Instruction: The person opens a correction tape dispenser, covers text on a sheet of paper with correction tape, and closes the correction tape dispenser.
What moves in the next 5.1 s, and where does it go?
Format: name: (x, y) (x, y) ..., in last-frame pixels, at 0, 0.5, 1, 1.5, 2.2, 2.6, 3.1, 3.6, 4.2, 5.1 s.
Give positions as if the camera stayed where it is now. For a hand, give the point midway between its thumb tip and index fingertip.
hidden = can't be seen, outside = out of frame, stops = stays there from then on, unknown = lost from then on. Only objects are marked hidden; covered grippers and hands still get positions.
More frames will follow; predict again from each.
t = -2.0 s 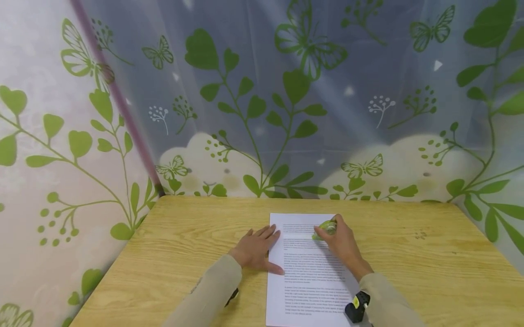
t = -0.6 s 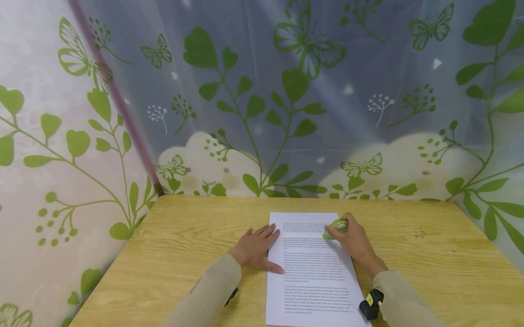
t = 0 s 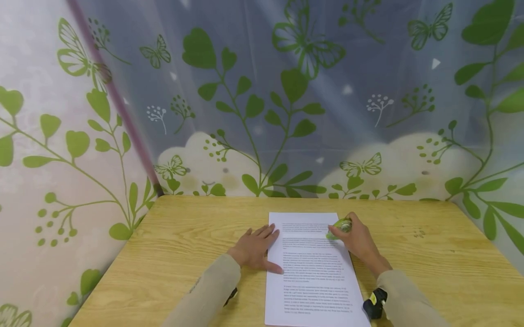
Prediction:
green correction tape dispenser: (341, 226) (345, 226) (347, 227) (349, 227) (359, 227) (358, 225) (319, 225) (299, 230) stops
right hand: (333, 223) (335, 223) (338, 224) (339, 224) (355, 217) (354, 216) (312, 216) (292, 223) stops

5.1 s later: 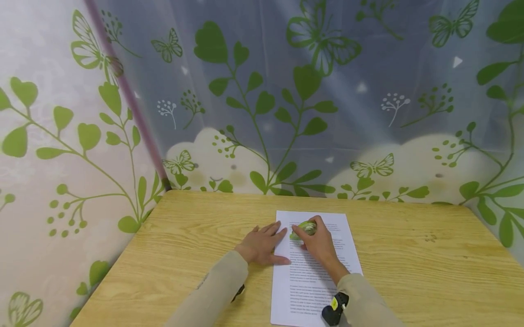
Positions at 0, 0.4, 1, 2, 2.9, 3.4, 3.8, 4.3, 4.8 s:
green correction tape dispenser: (305, 229) (306, 229) (302, 227) (305, 226) (307, 226) (308, 226) (308, 226) (308, 226) (315, 224)
right hand: (298, 222) (298, 221) (295, 222) (298, 223) (300, 223) (301, 223) (301, 223) (301, 222) (316, 214)

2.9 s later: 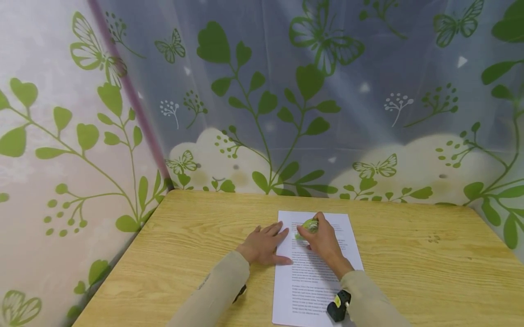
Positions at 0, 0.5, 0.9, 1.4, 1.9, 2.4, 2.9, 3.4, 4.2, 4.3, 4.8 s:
green correction tape dispenser: (309, 226) (310, 226) (310, 226) (310, 227) (317, 225) (321, 228) (323, 228) (320, 231) stops
right hand: (302, 223) (303, 223) (303, 224) (303, 222) (318, 214) (318, 217) (324, 218) (320, 220) stops

